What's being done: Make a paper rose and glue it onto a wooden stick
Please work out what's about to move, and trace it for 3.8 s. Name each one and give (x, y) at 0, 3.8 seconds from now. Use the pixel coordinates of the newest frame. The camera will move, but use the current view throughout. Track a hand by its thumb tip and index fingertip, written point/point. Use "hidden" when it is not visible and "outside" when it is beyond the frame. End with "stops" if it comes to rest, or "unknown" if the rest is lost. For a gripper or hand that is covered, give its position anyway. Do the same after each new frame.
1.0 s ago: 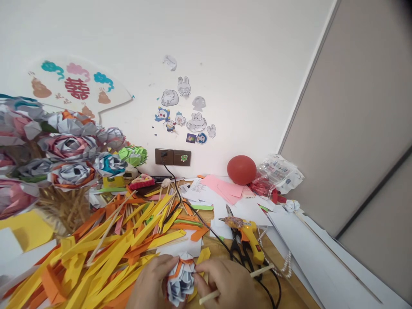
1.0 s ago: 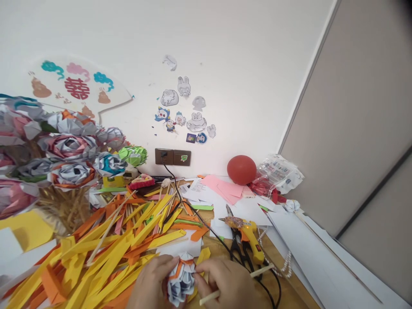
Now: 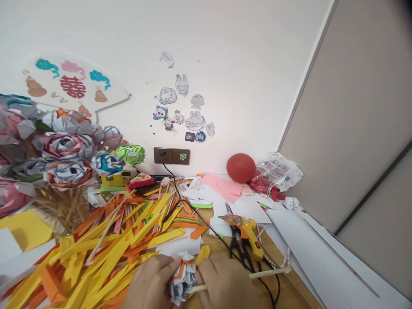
wooden stick: (239, 280) (240, 266)
right hand: (200, 271)/(201, 279) (205, 265)/(198, 259)

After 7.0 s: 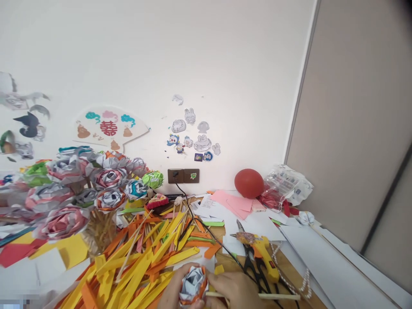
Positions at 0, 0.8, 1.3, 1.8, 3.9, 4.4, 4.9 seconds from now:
white and orange paper rose: (193, 286) (182, 264) (183, 261) (187, 265) (175, 260) (176, 279) hidden
wooden stick: (253, 296) (263, 292) outside outside hidden outside outside
yellow hot glue gun: (259, 249) (259, 249) (259, 249) (259, 249) (259, 249) (253, 241) (256, 233)
right hand: (203, 300)/(200, 282) (216, 280)/(204, 260) (214, 280)/(206, 276) (217, 287)/(204, 274) unknown

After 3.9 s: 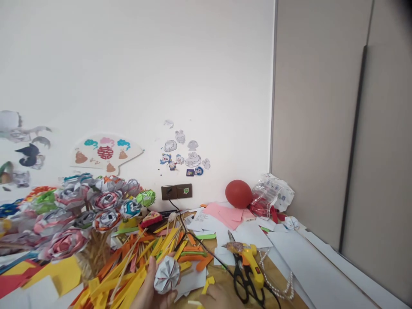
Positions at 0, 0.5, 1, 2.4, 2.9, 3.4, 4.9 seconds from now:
white and orange paper rose: (167, 275) (167, 293) hidden (183, 299) (183, 297) (183, 295) (185, 291)
yellow hot glue gun: (247, 255) (242, 250) (243, 241) (210, 274) (212, 272) (216, 268) (216, 275)
left hand: (166, 256)/(173, 252) (166, 270)/(176, 277) unknown

